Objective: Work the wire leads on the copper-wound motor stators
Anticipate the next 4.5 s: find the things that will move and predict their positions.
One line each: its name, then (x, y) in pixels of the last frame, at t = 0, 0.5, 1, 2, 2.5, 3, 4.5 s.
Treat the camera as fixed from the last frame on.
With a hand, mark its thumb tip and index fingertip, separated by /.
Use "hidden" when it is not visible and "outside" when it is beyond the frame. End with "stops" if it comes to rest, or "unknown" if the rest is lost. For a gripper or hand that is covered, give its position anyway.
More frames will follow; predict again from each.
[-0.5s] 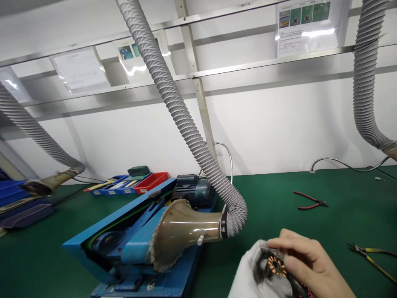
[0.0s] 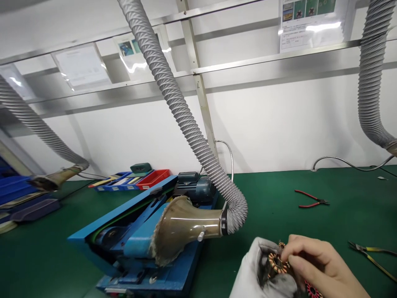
copper-wound motor stator: (279, 263) (275, 256) (274, 254) (271, 262) (273, 264) (276, 267) (276, 258)
right hand: (291, 244)/(288, 260) (274, 250)/(282, 273) (279, 238)/(283, 264) (285, 247)/(287, 273) unknown

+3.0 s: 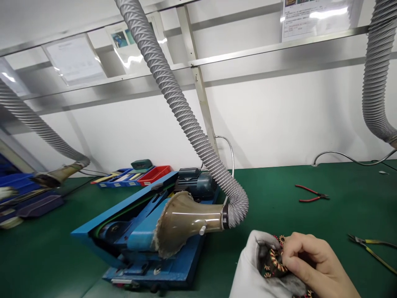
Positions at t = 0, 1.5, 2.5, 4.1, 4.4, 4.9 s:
copper-wound motor stator: (278, 260) (278, 251) (273, 250) (274, 257) (274, 250) (273, 247)
left hand: (284, 245)/(276, 252) (276, 253)/(277, 244) (290, 271)/(277, 237) (288, 264)/(275, 249) (300, 281)/(278, 245) (286, 257)/(277, 245)
right hand: (280, 251)/(281, 273) (283, 233)/(287, 254) (281, 236)/(281, 257) (273, 252)/(273, 261) (273, 243)/(280, 263) (273, 238)/(277, 257)

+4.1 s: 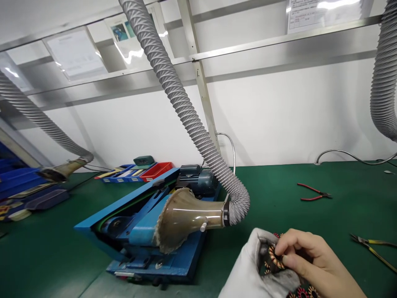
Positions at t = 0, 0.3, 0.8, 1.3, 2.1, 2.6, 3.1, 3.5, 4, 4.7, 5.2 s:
copper-wound motor stator: (277, 257) (276, 250) (276, 247) (277, 250) (271, 242) (281, 254) (288, 261) (280, 257) (275, 255) (263, 254) (261, 254)
left hand: (290, 265)/(277, 249) (303, 282)/(280, 244) (289, 258)/(279, 244) (271, 234)/(272, 244) (273, 249)/(280, 235) (285, 250)/(284, 247) (278, 261)/(276, 242) (284, 253)/(279, 253) (287, 257)/(281, 261) (263, 250)/(272, 250) (262, 253)/(272, 253)
right hand: (275, 252)/(275, 261) (275, 243)/(282, 263) (275, 237)/(279, 257) (279, 233)/(281, 259) (281, 237)/(279, 253) (288, 245)/(273, 236) (300, 240)/(287, 237) (279, 250)/(275, 264) (273, 252)/(283, 264) (282, 247)/(280, 246) (281, 248)/(274, 253)

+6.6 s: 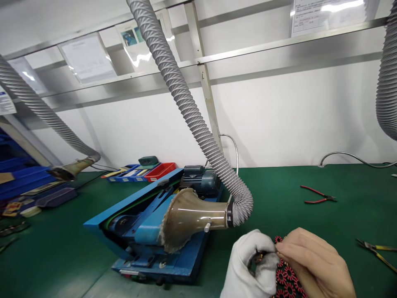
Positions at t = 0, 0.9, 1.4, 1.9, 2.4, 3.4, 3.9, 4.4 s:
copper-wound motor stator: (260, 258) (259, 258) (258, 257) (266, 261) (261, 255) (263, 254) (264, 258) (274, 270)
left hand: (262, 256)/(270, 264) (267, 255)/(278, 262) (267, 256)/(269, 265) (265, 258)/(277, 261) (274, 258)/(271, 264) (268, 255)/(276, 259) (269, 254)/(277, 260) (273, 253)/(284, 259)
right hand: (282, 256)/(273, 263) (282, 242)/(285, 268) (280, 252)/(274, 257) (288, 251)/(283, 265) (283, 253)/(278, 256) (281, 246)/(278, 255) (286, 238)/(289, 261) (285, 242)/(288, 265)

